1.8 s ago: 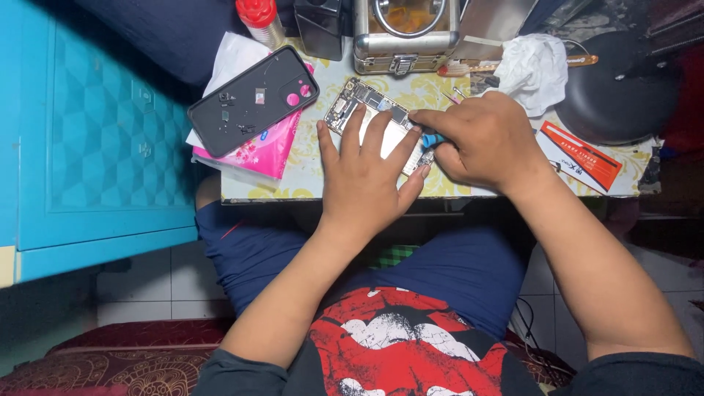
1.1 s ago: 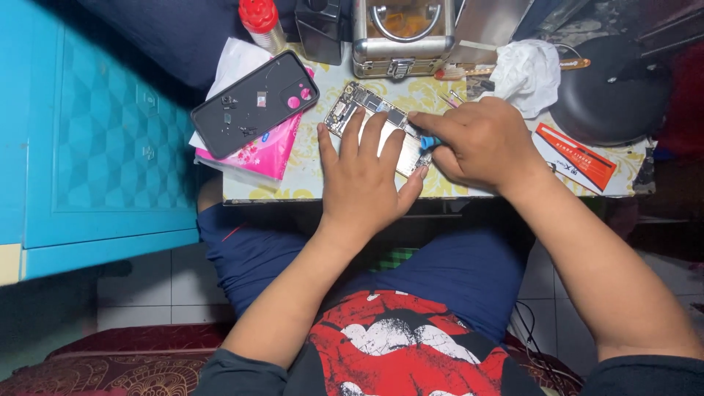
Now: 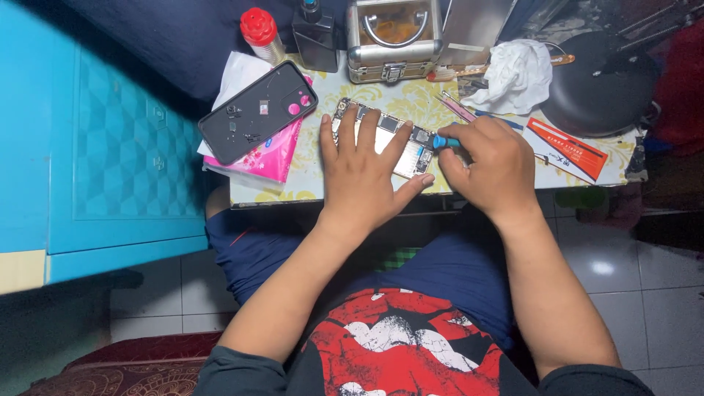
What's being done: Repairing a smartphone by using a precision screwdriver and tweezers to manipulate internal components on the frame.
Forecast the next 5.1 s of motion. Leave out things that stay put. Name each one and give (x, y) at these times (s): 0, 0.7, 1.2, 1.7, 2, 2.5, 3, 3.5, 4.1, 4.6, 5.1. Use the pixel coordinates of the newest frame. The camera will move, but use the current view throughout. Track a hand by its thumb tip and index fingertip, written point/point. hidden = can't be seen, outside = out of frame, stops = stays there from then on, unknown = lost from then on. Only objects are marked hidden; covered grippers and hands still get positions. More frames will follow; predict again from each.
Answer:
blue precision screwdriver: (445, 142) (465, 139) (467, 141) (485, 151) (503, 156) (505, 133) (508, 135) (510, 134) (524, 91) (476, 102) (473, 102)
left hand: (429, 175)/(407, 123) (441, 218)/(454, 176) unknown
right hand: (452, 148)/(443, 134) (480, 150)/(459, 129) (477, 150)/(460, 132) (487, 148)/(473, 134) (504, 152)/(492, 132) (479, 132)/(483, 120) (483, 129)/(491, 107) (485, 128)/(495, 108) (484, 94)/(553, 55) (436, 105)/(536, 76) (432, 109)/(529, 75)

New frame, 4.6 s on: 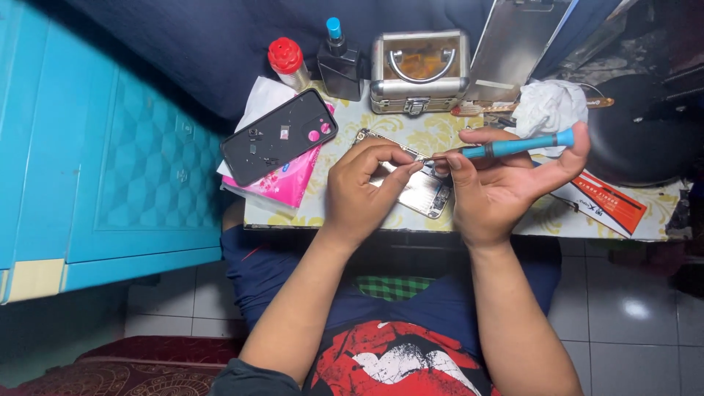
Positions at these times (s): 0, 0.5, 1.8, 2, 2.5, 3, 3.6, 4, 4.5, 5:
blue precision screwdriver: (500, 148) (497, 149) (507, 131) (489, 146) (472, 155) (476, 150) (467, 156) (463, 159) (450, 154) (444, 162)
left hand: (416, 164)/(408, 163) (415, 167)/(408, 165) (396, 188)/(394, 189) (419, 216)/(404, 185) (430, 233)/(419, 175) stops
right hand: (458, 148)/(569, 128) (453, 151)/(560, 126) (466, 141)/(566, 105) (454, 160)/(530, 119) (446, 170)/(505, 132) (449, 162)/(515, 125) (444, 167)/(502, 135) (438, 169)/(492, 140) (450, 164)/(455, 130) (460, 143)/(485, 133)

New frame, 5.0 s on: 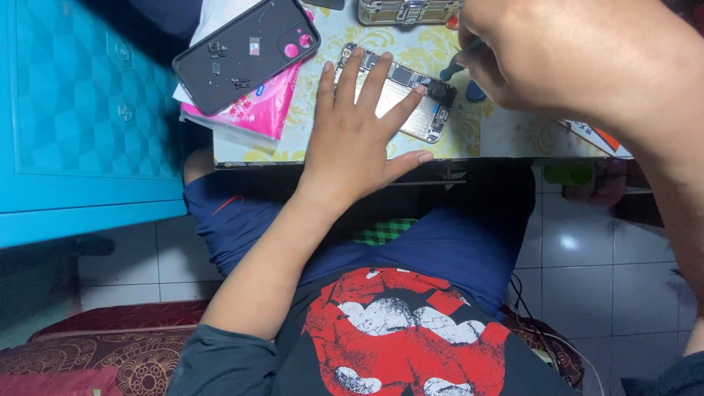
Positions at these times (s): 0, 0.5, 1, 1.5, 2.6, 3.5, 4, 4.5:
blue precision screwdriver: (453, 68) (441, 82) (440, 79) (445, 78) (444, 76) (443, 70) hidden hidden
right hand: (475, 43)/(502, 30) (447, 60)/(493, 42) (455, 62)/(492, 47) (456, 62)/(496, 49) (455, 69)/(478, 39) (467, 76)/(483, 57) unknown

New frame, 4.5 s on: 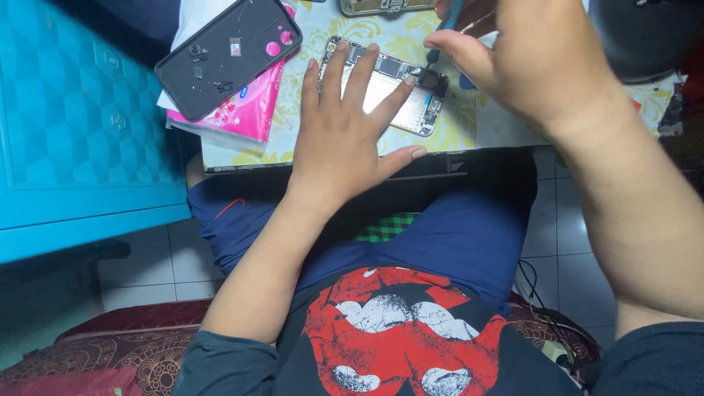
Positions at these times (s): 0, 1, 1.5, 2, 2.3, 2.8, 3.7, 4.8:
blue precision screwdriver: hidden (471, 41) (458, 46) (456, 39) (457, 40) (458, 34) (459, 36) (453, 73)
left hand: (426, 149)/(411, 81) (425, 148)/(412, 78) (425, 147)/(410, 80) (425, 147)/(411, 79) (425, 147)/(410, 79) (426, 146)/(410, 78) (426, 146)/(410, 79) (417, 128)/(386, 71)

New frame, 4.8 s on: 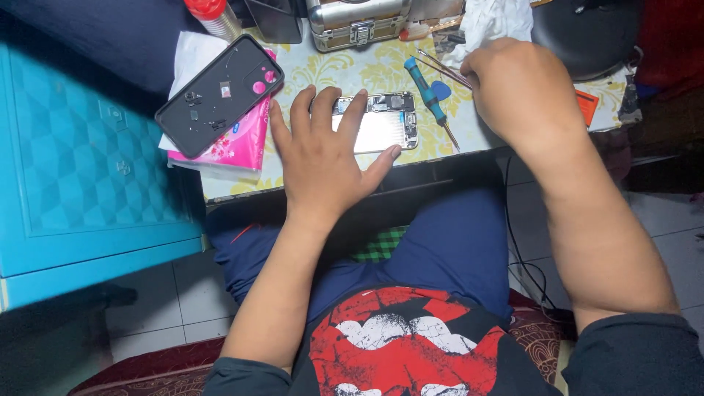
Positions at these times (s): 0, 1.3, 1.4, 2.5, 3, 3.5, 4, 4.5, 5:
thin metal pry tool: (453, 72) (431, 132) (431, 131) (424, 137) stops
left hand: (395, 144)/(360, 97) (393, 144)/(378, 108) (392, 144)/(378, 108) (394, 143)/(379, 109) (394, 143)/(379, 109) (394, 144)/(379, 107) (394, 144)/(380, 109) (394, 143)/(380, 108) (395, 143)/(375, 100)
right hand: (480, 80)/(473, 74) (410, 119)/(423, 125) (410, 120)/(422, 125) (407, 124)/(418, 135) stops

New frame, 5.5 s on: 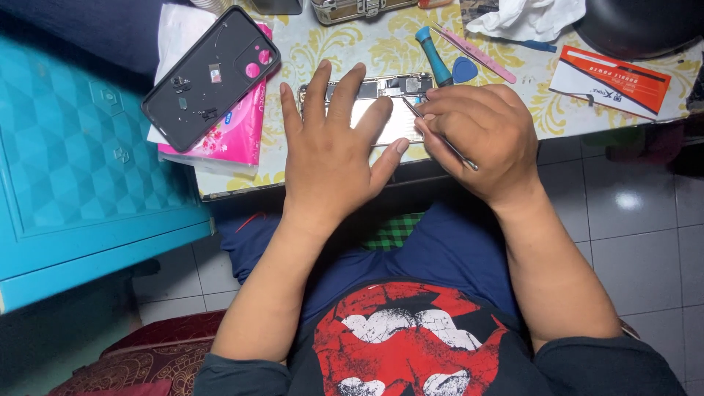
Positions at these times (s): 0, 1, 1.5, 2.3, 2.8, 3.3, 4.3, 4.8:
thin metal pry tool: (440, 133) (443, 135) (440, 128) (442, 128) (450, 130) (469, 121) (508, 84) hidden
left hand: (406, 138)/(383, 107) (404, 138)/(386, 102) (403, 137)/(388, 98) (405, 137)/(388, 97) (403, 137)/(388, 97) (404, 101)/(397, 83) (362, 104)/(370, 101) (363, 102)/(360, 105)
right hand: (420, 117)/(432, 131) (426, 118)/(432, 129) (423, 112)/(432, 119) (422, 112)/(432, 120) (428, 111)/(440, 122) (438, 106)/(455, 121) (501, 56)/(491, 72) (438, 106)/(456, 62)

